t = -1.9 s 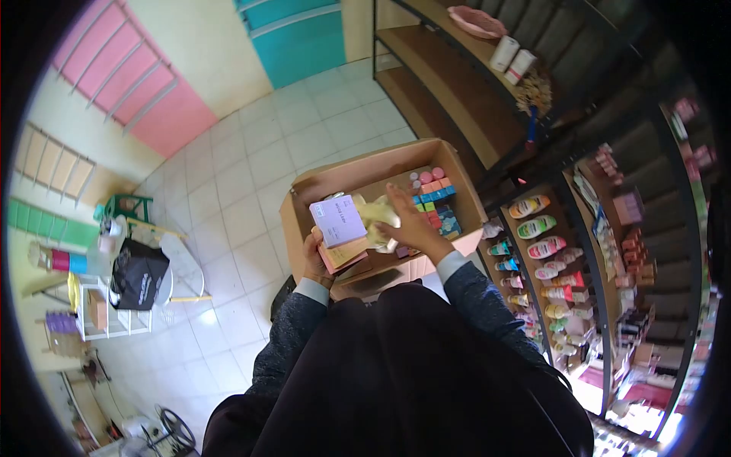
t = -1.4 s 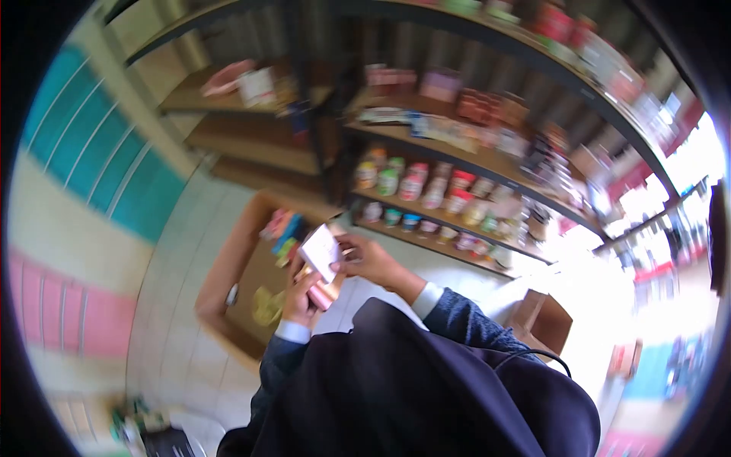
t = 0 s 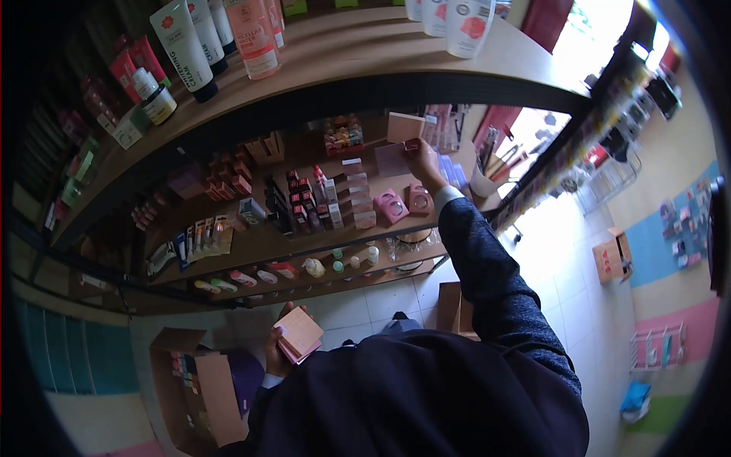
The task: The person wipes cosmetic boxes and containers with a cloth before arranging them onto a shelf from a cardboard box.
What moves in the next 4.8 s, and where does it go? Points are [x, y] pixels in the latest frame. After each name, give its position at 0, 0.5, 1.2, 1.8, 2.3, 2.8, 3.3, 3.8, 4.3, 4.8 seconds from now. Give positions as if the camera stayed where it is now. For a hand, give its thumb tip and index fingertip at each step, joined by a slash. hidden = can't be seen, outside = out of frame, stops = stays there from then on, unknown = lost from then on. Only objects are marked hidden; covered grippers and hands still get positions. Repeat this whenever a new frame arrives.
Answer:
flat orange cosmetic box: [299, 331] [332, 312] [352, 264] [390, 240] [383, 234] [383, 238] [379, 244] [371, 259] [363, 265] [363, 267]
flat pink cosmetic box: [296, 355] [337, 334] [366, 284] [381, 264] [391, 267] [390, 262] [396, 266] [407, 159] [408, 165] [399, 152]
flat dark brown cosmetic box: hidden hidden hidden hidden [394, 281] [393, 274] [386, 279] [379, 284] [372, 289] [373, 291]
left hand: [279, 328]/[292, 305] [312, 315]/[317, 292] [322, 258]/[341, 238] [355, 231]/[375, 222] [360, 230]/[387, 229] [354, 238]/[378, 227] [346, 249]/[371, 239] [338, 263]/[362, 250] [334, 269]/[356, 255] [334, 272]/[355, 258]
right hand: [402, 148]/[409, 143] [389, 160]/[388, 157] [392, 200]/[383, 180] [398, 263]/[384, 206] [389, 257]/[379, 213] [415, 264]/[401, 241] [421, 269]/[420, 256] [411, 172]/[409, 163] [416, 157]/[413, 148] [395, 164]/[396, 133]

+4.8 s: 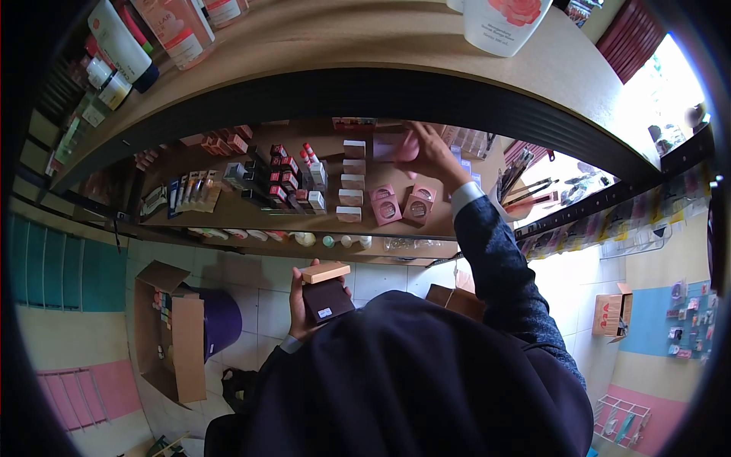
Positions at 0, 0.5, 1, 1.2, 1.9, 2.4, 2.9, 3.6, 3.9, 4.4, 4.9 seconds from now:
flat orange cosmetic box: [326, 272] [332, 271] [330, 271] [330, 271] [324, 277] [332, 275] [327, 276] [325, 277] [334, 258] [363, 248] [364, 238]
flat pink cosmetic box: [405, 149] [422, 159] [420, 162] [402, 151] [387, 147] [404, 161] [397, 147] [384, 148] [387, 156] stops
flat dark brown cosmetic box: [328, 299] [333, 299] [331, 300] [331, 300] [326, 304] [333, 302] [329, 304] [327, 304] [337, 291] [358, 284] [363, 281]
right hand: [398, 160]/[410, 124] [429, 160]/[433, 155] [427, 161]/[436, 147] [414, 152]/[419, 136] [393, 167]/[383, 133] [415, 178]/[400, 146] [408, 165]/[402, 133] [384, 165]/[372, 133] [388, 199]/[384, 151] [377, 276]/[361, 218] [384, 286]/[382, 218]

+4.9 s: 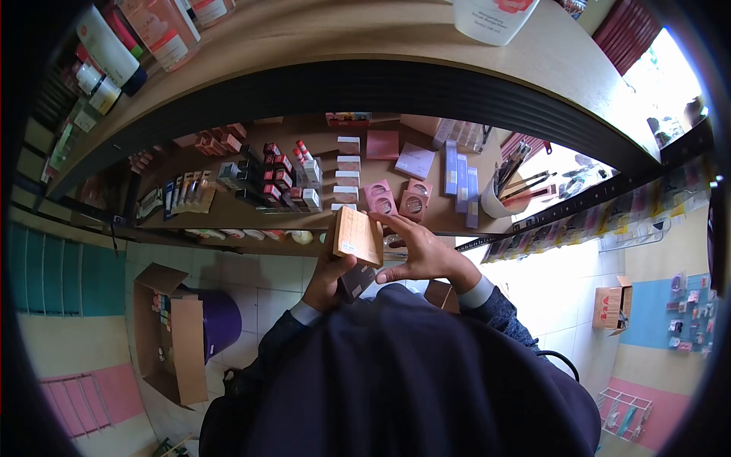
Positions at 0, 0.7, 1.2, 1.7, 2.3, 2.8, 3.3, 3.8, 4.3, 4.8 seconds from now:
flat orange cosmetic box: [359, 235] [383, 139] stops
flat dark brown cosmetic box: [359, 279] [350, 297] [343, 299] [342, 296] [378, 237] [397, 235] [407, 221] [416, 154] [415, 156] [401, 159]
left hand: [353, 258]/[354, 222] [349, 278]/[356, 249] [340, 282]/[349, 254] [317, 269]/[351, 254] [346, 217]/[385, 220] [382, 247]/[371, 216] [386, 220]/[373, 201] [357, 247]/[346, 226] [351, 253]/[339, 232] [342, 261]/[333, 241]
right hand: [380, 283]/[377, 215] [401, 142]/[392, 114] [396, 136]/[386, 113] [396, 136]/[389, 113] [392, 258]/[388, 205] [401, 243]/[403, 204] [422, 247]/[417, 198] [417, 171]/[427, 147] [417, 170]/[425, 145] [396, 161]/[395, 158]

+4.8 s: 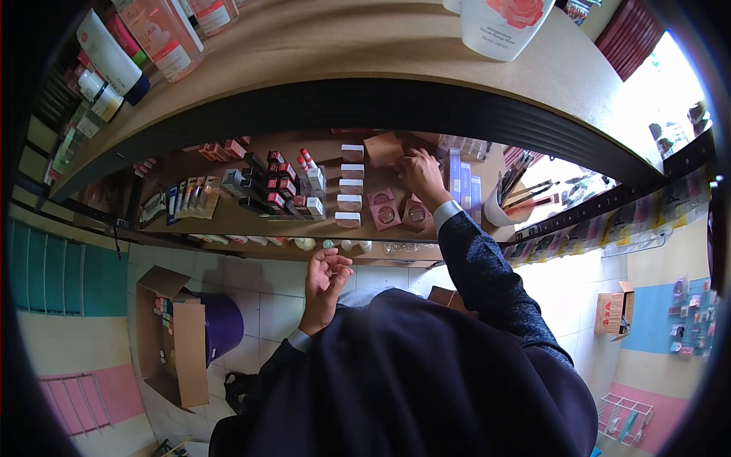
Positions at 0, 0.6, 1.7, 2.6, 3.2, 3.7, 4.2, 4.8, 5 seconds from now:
flat dark brown cosmetic box: [404, 168] [420, 169] stops
slim pink bottle with white cap: hidden hidden [119, 357] [130, 324] [118, 332] [80, 343] [69, 343] [172, 0] outside
slim pink bottle with white cap: hidden hidden [122, 358] [129, 328] [113, 337] [71, 347] [71, 362] [89, 401] [89, 403]
left hand: [346, 270]/[336, 250] [322, 296]/[317, 276] [168, 412]/[168, 409] [152, 369]/[153, 368] [143, 360]/[142, 359] [108, 341]/[112, 334] [112, 333]/[114, 322] [149, 344]/[147, 320] [150, 345]/[150, 318]
right hand: [400, 169]/[399, 166] [409, 294]/[412, 295] [185, 330]/[185, 326] [153, 315]/[150, 308] [138, 320]/[137, 317] [96, 327]/[92, 313] [95, 315]/[99, 298] [224, 7]/outside [247, 8]/outside

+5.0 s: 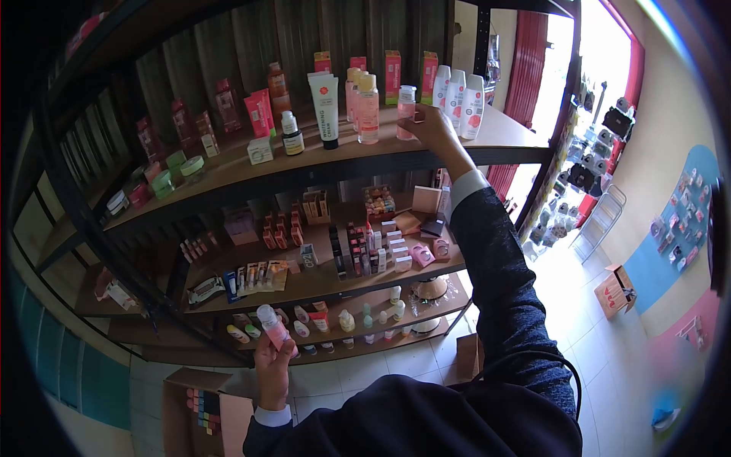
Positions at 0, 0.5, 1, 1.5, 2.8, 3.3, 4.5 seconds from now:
slim pink bottle with white cap: [407, 113] [442, 114] stops
slim pink bottle with white cap: [275, 329] [311, 308] [319, 310] [341, 264] [438, 105] hidden hidden
left hand: [291, 341]/[284, 323] [317, 324]/[307, 306] [324, 329]/[314, 311] [353, 289]/[332, 264] [306, 311]/[290, 293] [240, 376]/[225, 368] [191, 408]/[187, 399]
right hand: [399, 123]/[407, 114] [436, 134]/[449, 117] [441, 134]/[457, 120] [380, 199]/[380, 180] [435, 89]/[429, 77] [418, 104]/[418, 81] [189, 395]/[189, 394]

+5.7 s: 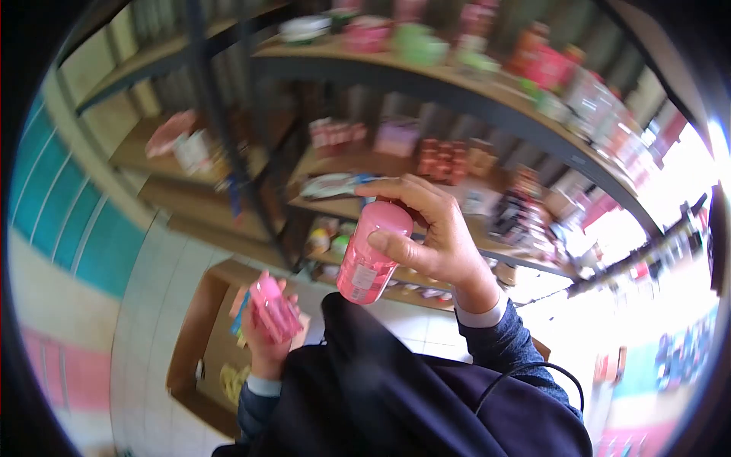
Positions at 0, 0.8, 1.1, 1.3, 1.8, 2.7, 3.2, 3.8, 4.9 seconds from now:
wide pink bottle with pink cap: [372, 254] [640, 166] [633, 163] [636, 166] [627, 158] [638, 162] stops
wide pink bottle with pink cap: [274, 308] [481, 310] [482, 310] [480, 308] [535, 300] [648, 229] [652, 122] [616, 133] [624, 142]
left hand: [248, 297]/[266, 274] [448, 287]/[455, 267] [453, 289]/[457, 267] [452, 288]/[459, 268] [531, 296]/[512, 255] [638, 251]/[633, 207] [604, 251]/[598, 205] [558, 243]/[547, 203] [544, 251]/[532, 215]
right hand: [376, 238]/[372, 196] [643, 159]/[637, 138] [637, 155]/[631, 137] [639, 153]/[645, 149] [635, 156]/[632, 136] [656, 227]/[649, 200] [663, 124]/[655, 107] [626, 127]/[615, 114] [634, 156]/[634, 137]

